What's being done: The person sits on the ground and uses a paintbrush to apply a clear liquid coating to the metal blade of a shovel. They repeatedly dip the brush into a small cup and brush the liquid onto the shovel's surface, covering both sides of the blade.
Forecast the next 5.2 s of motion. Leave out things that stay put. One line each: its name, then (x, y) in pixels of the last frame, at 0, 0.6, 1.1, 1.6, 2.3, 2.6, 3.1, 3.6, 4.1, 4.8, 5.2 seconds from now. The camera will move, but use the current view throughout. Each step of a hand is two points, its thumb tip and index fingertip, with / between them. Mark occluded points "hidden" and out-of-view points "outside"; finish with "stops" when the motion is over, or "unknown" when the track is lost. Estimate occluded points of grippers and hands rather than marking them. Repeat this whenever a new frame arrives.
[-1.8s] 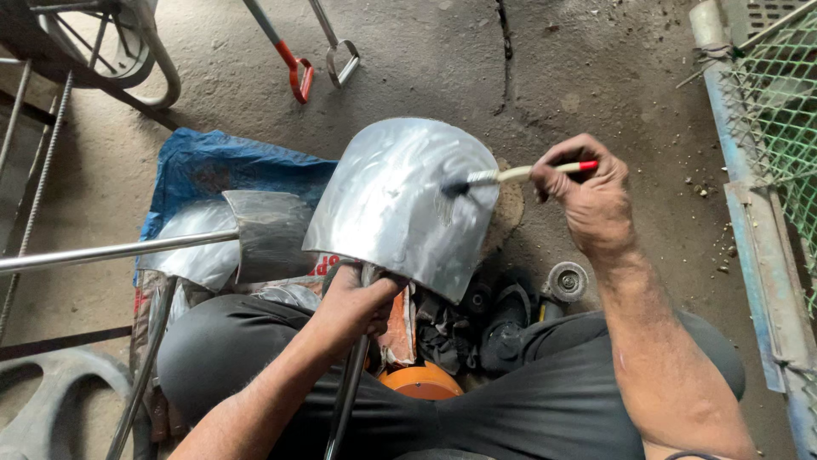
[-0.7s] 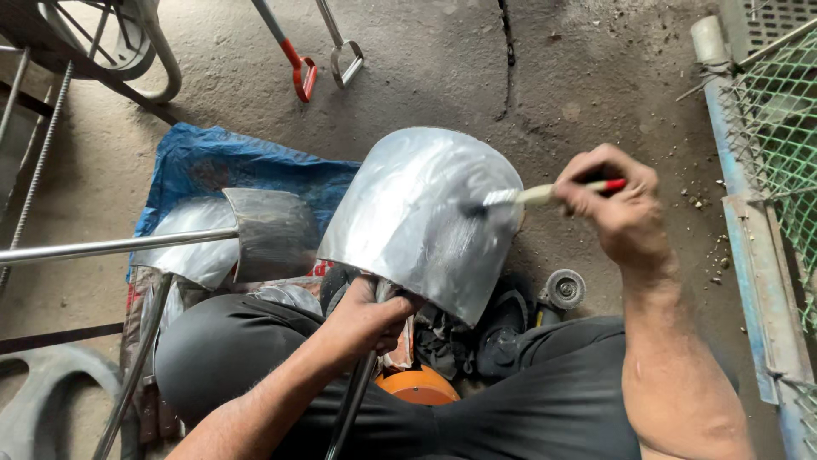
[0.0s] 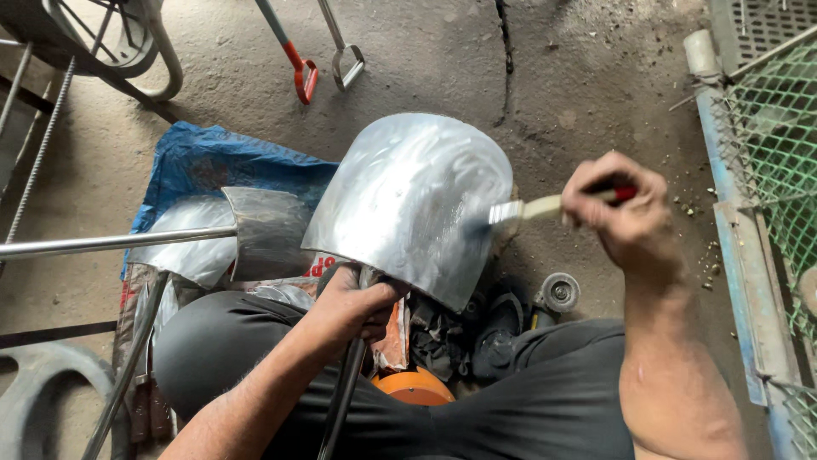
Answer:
steel shovel with curved polished blade: (411, 211) (421, 217) (432, 217) (437, 227) (458, 254) (479, 273) (501, 293) (493, 289) (466, 258) (451, 251) (475, 295)
cream paintbrush with red tip: (544, 207) (511, 263) (526, 155) (573, 159) (517, 151) (497, 149) (556, 164) (599, 197) (712, 195) (681, 182) (643, 237)
left hand: (398, 290)/(400, 285) (419, 297)/(412, 305) (438, 314)/(435, 318) (443, 325)/(445, 333) (473, 374)/(477, 349) (484, 393)/(490, 366) (477, 398)/(495, 369) (470, 398)/(483, 372) (457, 367)/(464, 347) (461, 345)/(463, 344) (477, 376)/(472, 353)
right hand: (568, 205)/(572, 208) (546, 257)/(540, 241) (541, 157)/(545, 156) (609, 151)/(611, 154) (516, 153)/(505, 145) (489, 159)/(483, 160) (534, 188)/(532, 189) (578, 219)/(573, 217) (684, 200)/(700, 198) (677, 195)/(693, 189) (672, 231)/(678, 238)

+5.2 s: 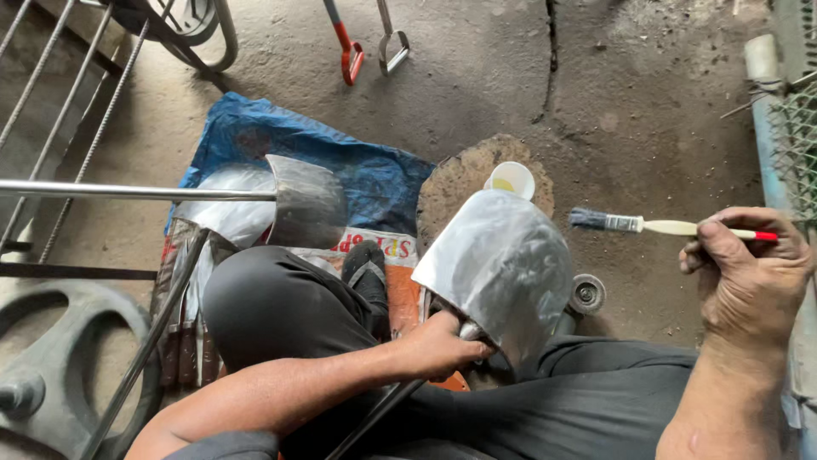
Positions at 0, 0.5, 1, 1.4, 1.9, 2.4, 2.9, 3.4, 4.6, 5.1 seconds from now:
steel shovel with curved polished blade: (495, 275) (500, 276) (500, 272) (505, 265) (501, 266) (499, 266) (488, 265) (424, 130) (415, 140) (436, 163)
cream paintbrush with red tip: (670, 227) (608, 224) (549, 267) (597, 234) (637, 217) (544, 270) (568, 172) (612, 143) (540, 179) (559, 153)
left hand: (490, 349)/(487, 331) (489, 355)/(488, 346) (487, 357)/(487, 348) (485, 355)/(488, 349) (481, 352)/(489, 342) (489, 354)/(495, 344) (480, 351)/(489, 334) (429, 213)/(413, 223) (434, 235)/(423, 235) (453, 254)/(443, 254)
right hand: (700, 222)/(706, 229) (634, 221)/(636, 221) (583, 260)/(584, 253) (626, 233)/(629, 231) (672, 208)/(678, 210) (586, 268)/(583, 257) (587, 165)/(599, 167) (634, 137)/(638, 135) (546, 168)/(554, 171) (607, 150)/(598, 152)

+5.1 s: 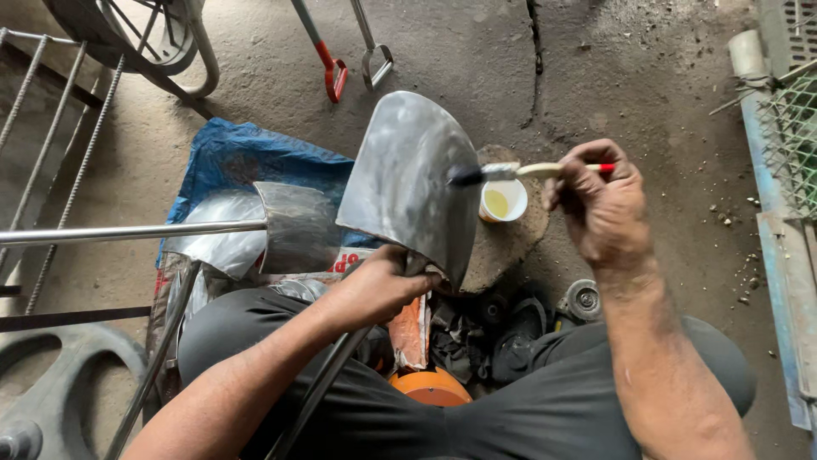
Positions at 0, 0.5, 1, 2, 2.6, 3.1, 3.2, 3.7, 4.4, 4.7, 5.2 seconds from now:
steel shovel with curved polished blade: (411, 189) (452, 220) (456, 223) (460, 230) (466, 227) (460, 224) (459, 224) (466, 231) (463, 227) (457, 223) (455, 218)
cream paintbrush with red tip: (532, 171) (501, 199) (514, 159) (481, 187) (534, 136) (534, 244) (516, 236) (489, 218) (528, 135) (511, 161) (563, 281)
left hand: (435, 281)/(427, 279) (455, 315)/(458, 301) (458, 321)/(449, 303) (463, 327)/(463, 304) (461, 329)/(463, 313) (458, 321)/(454, 296) (465, 322)/(459, 299) (469, 328)/(469, 299) (463, 328)/(463, 313) (459, 323)/(460, 309) (438, 307)/(433, 298)
right hand: (580, 166)/(573, 168) (536, 186)/(533, 193) (543, 158)/(545, 164) (508, 185)/(515, 183) (554, 137)/(566, 143) (574, 230)/(570, 216) (556, 226)/(554, 213) (523, 206)/(528, 205) (549, 138)/(560, 142) (538, 168)/(544, 170) (600, 276)/(590, 262)

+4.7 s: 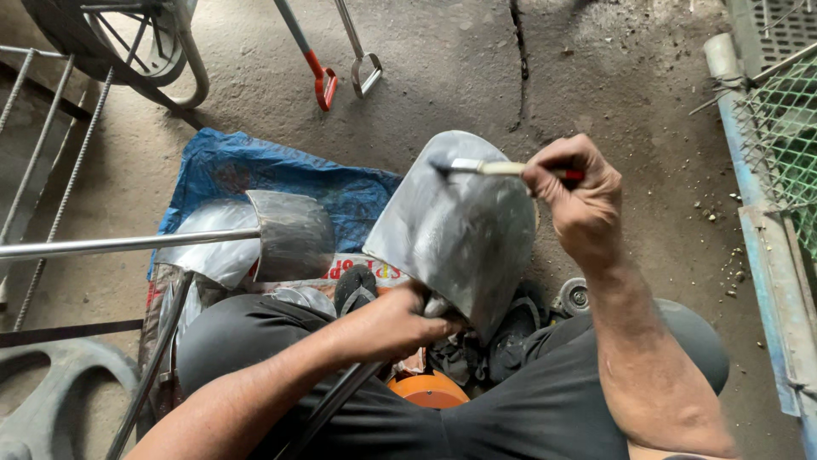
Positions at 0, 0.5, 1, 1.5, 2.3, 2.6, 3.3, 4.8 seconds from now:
steel shovel with curved polished blade: (453, 230) (451, 225) (459, 232) (451, 222) (435, 214) (445, 226) (454, 237) (429, 210)
cream paintbrush with red tip: (504, 169) (558, 285) (505, 254) (558, 282) (604, 208) (622, 177) (640, 180) (590, 224)
left hand: (457, 329)/(457, 315) (436, 313)/(431, 305) (438, 317)/(420, 320) (424, 308)/(420, 311) (402, 298)/(390, 301) (407, 318)/(395, 321) (410, 323)/(403, 326) (402, 298)/(388, 302)
right hand: (531, 175)/(537, 177) (593, 279)/(583, 265) (552, 261)/(539, 247) (605, 271)/(593, 258) (647, 198)/(640, 191) (666, 167)/(664, 164) (685, 178)/(680, 173) (633, 214)/(629, 206)

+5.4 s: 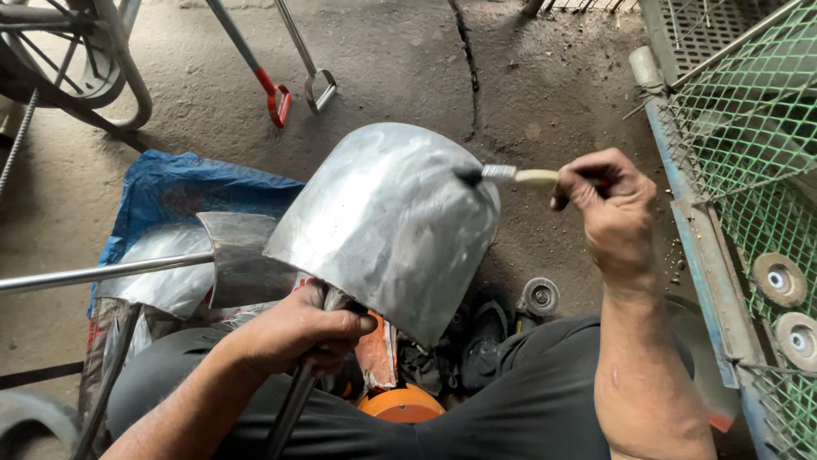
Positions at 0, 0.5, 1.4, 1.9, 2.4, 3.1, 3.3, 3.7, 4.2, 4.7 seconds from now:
steel shovel with curved polished blade: (387, 230) (387, 230) (395, 243) (405, 244) (400, 243) (402, 249) (403, 247) (403, 251) (406, 251) (413, 256)
cream paintbrush with red tip: (535, 176) (505, 208) (492, 204) (480, 208) (474, 225) (489, 190) (452, 255) (445, 250) (445, 214) (421, 226)
left hand: (365, 322)/(359, 326) (374, 326)/(359, 336) (391, 344)/(392, 337) (402, 348)/(392, 358) (404, 351)/(402, 339) (408, 353)/(399, 337) (410, 355)/(399, 349) (412, 356)/(404, 340) (410, 355)/(411, 329) (421, 355)/(416, 329)
right hand: (569, 177)/(562, 179) (538, 206)/(533, 205) (523, 204)/(521, 202) (510, 214)/(508, 207) (508, 219)/(500, 216) (513, 187)/(516, 183) (485, 248)/(479, 237) (478, 245)/(474, 238) (476, 213)/(476, 208) (445, 231)/(449, 221)

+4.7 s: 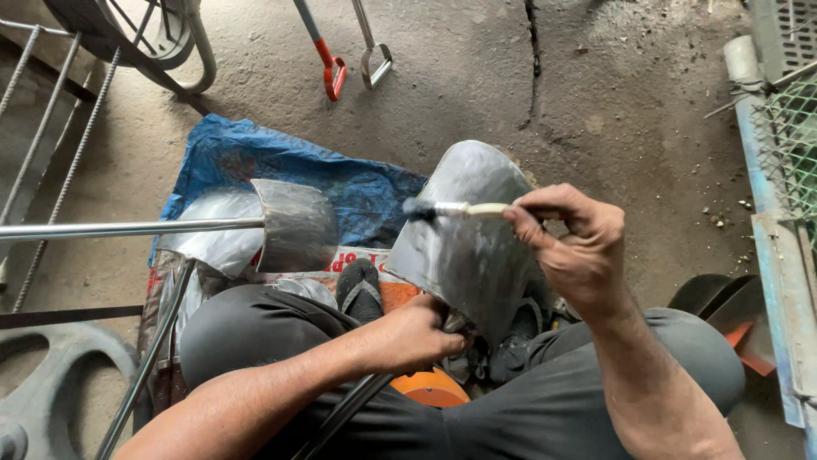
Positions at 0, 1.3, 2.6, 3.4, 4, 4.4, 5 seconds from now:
steel shovel with curved polished blade: (466, 240) (467, 242) (455, 223) (441, 204) (443, 202) (450, 215) (453, 224)
cream paintbrush with red tip: (485, 210) (524, 205) (542, 231) (553, 275) (603, 213) (637, 179) (627, 190)
left hand: (466, 339)/(461, 314) (460, 343)/(448, 347) (440, 319)/(432, 327) (416, 298)/(397, 302) (408, 295)/(377, 306) (412, 315)/(395, 323) (421, 325)/(400, 333)
right hand: (511, 218)/(516, 207) (558, 205)/(560, 205) (580, 234)/(579, 228) (596, 276)/(587, 268) (642, 204)/(642, 199) (672, 171)/(678, 172) (661, 192)/(662, 190)

